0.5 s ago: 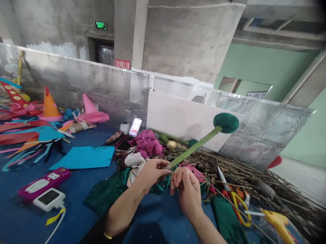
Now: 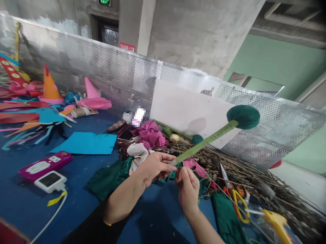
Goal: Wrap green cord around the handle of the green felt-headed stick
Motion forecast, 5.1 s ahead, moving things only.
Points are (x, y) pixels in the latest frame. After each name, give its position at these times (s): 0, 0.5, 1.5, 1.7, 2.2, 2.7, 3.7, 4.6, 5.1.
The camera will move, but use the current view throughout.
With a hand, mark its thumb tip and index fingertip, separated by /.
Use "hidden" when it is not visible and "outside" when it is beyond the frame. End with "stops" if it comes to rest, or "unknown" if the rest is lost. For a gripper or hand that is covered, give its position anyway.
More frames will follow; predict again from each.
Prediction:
green felt-headed stick: (210, 140) (212, 152) (230, 177) (226, 175) (199, 160) (212, 166) (204, 144) (214, 152) (212, 145)
green cord: (178, 169) (179, 167) (203, 194) (204, 194) (197, 193) (191, 184) (178, 165) (187, 192) (188, 187)
left hand: (177, 170)/(177, 160) (174, 170)/(177, 165) (187, 174)/(188, 173) (184, 172)/(184, 171) (161, 159)/(165, 155) (161, 164)/(166, 160) (173, 167)/(174, 158) (179, 172)/(182, 165) (175, 166)/(174, 168)
right hand: (183, 168)/(181, 183) (189, 168)/(184, 183) (191, 155)/(186, 162) (193, 155)/(190, 164) (249, 156)/(246, 161) unknown

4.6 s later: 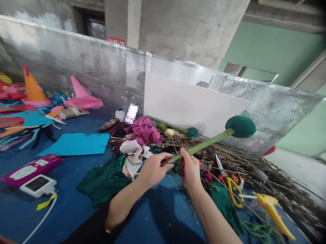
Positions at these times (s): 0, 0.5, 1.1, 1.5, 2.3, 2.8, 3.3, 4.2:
green felt-headed stick: (206, 144) (204, 136) (207, 150) (213, 164) (221, 164) (198, 152) (205, 159) (191, 132)
green cord: (180, 184) (180, 180) (187, 185) (191, 185) (193, 185) (191, 184) (189, 186) (170, 187)
left hand: (172, 166)/(175, 159) (168, 160)/(168, 162) (170, 165)/(169, 170) (170, 169)/(171, 169) (168, 166)/(177, 163) (152, 156)/(157, 151) (151, 163)/(158, 158) (162, 157)/(164, 152)
right hand: (181, 148)/(186, 160) (184, 148)/(185, 161) (180, 154)/(179, 165) (179, 152)/(175, 157) (189, 149)/(188, 159) (254, 148)/(254, 152) (232, 148)/(231, 145) (175, 163)/(168, 178)

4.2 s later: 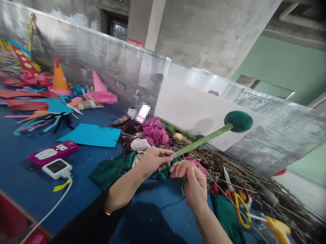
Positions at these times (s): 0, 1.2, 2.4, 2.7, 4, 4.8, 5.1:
green felt-headed stick: (206, 139) (220, 177) (224, 184) (229, 189) (243, 161) (212, 135) (207, 139)
green cord: (183, 190) (200, 194) (199, 194) (199, 194) (195, 195) (184, 162) (181, 163)
left hand: (174, 159)/(175, 154) (176, 171)/(180, 170) (179, 177)/(182, 174) (180, 176)/(186, 175) (164, 166)/(169, 161) (178, 161)/(178, 160) (177, 162)/(174, 166)
right hand: (189, 167)/(181, 181) (193, 155)/(186, 162) (190, 154)/(184, 160) (189, 154)/(184, 162) (233, 162)/(232, 164) (192, 166)/(183, 177) (189, 164)/(185, 179)

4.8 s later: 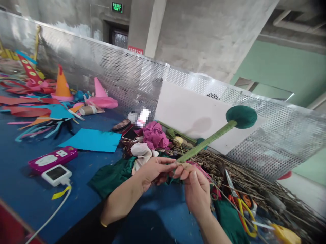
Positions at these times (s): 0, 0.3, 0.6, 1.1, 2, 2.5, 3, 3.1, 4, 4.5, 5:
green felt-headed stick: (212, 138) (207, 142) (210, 144) (218, 165) (224, 177) (204, 163) (230, 175) (242, 166) (209, 146) (210, 150) (218, 169)
green cord: (184, 167) (182, 168) (182, 169) (198, 202) (205, 199) (201, 199) (198, 200) (199, 200) (210, 188) (208, 188) (199, 204)
left hand: (179, 166)/(179, 164) (178, 167)/(175, 171) (179, 168)/(176, 169) (176, 176)/(177, 175) (177, 177)/(182, 175) (165, 164)/(168, 159) (165, 171)/(170, 167) (170, 173)/(174, 167) (177, 173)/(175, 173) (175, 173)/(175, 170) (174, 179)/(176, 177)
right hand: (193, 171)/(184, 183) (190, 168)/(187, 185) (188, 171)/(183, 187) (187, 164)/(181, 170) (191, 162)/(189, 172) (266, 166)/(264, 172) (250, 162)/(249, 160) (240, 162)/(240, 161) (189, 168)/(186, 186) (183, 171)/(180, 188) (183, 166)/(178, 172)

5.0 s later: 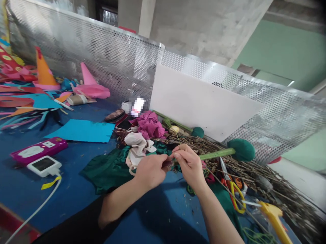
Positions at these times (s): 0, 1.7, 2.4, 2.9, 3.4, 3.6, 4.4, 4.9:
green felt-headed stick: (211, 155) (213, 165) (200, 122) (199, 130) (204, 146) (208, 156) (215, 169) (200, 147)
green cord: (190, 189) (200, 180) (202, 170) (198, 183) (202, 178) (204, 179) (210, 185) (201, 180)
left hand: (167, 166)/(170, 165) (152, 163)/(158, 159) (165, 155)/(167, 150) (166, 163)/(168, 159) (164, 168)/(167, 164) (165, 171)/(169, 166) (169, 168)/(174, 168) (157, 151)/(162, 146)
right hand: (176, 154)/(170, 159) (242, 151)/(241, 149) (173, 158)/(171, 166) (175, 161)/(175, 178) (177, 155)/(170, 164) (175, 153)/(171, 162) (178, 149)/(176, 160) (260, 148)/(253, 151)

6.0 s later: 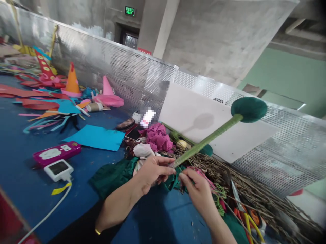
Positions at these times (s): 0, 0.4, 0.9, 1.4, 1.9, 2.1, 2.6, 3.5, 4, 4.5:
green felt-headed stick: (214, 136) (211, 146) (212, 156) (225, 178) (229, 186) (226, 180) (207, 169) (269, 131) (228, 109) (228, 112)
green cord: (218, 201) (217, 206) (219, 208) (223, 205) (223, 204) (207, 195) (221, 205) (210, 175) (200, 159) (199, 143)
left hand: (176, 173)/(176, 163) (179, 177)/(176, 169) (175, 180)/(177, 174) (176, 186)/(180, 183) (180, 184)/(181, 188) (175, 180)/(180, 180) (161, 168)/(168, 164) (192, 156)/(194, 149) (190, 140)/(188, 137) (195, 142)/(191, 140)
right hand: (180, 175)/(179, 182) (191, 175)/(186, 194) (189, 178)/(184, 193) (187, 168)/(182, 177) (186, 168)/(182, 176) (197, 168)/(196, 177) (261, 175)/(256, 177) (235, 169)/(232, 177) (212, 149)/(210, 141) (215, 147)/(203, 155)

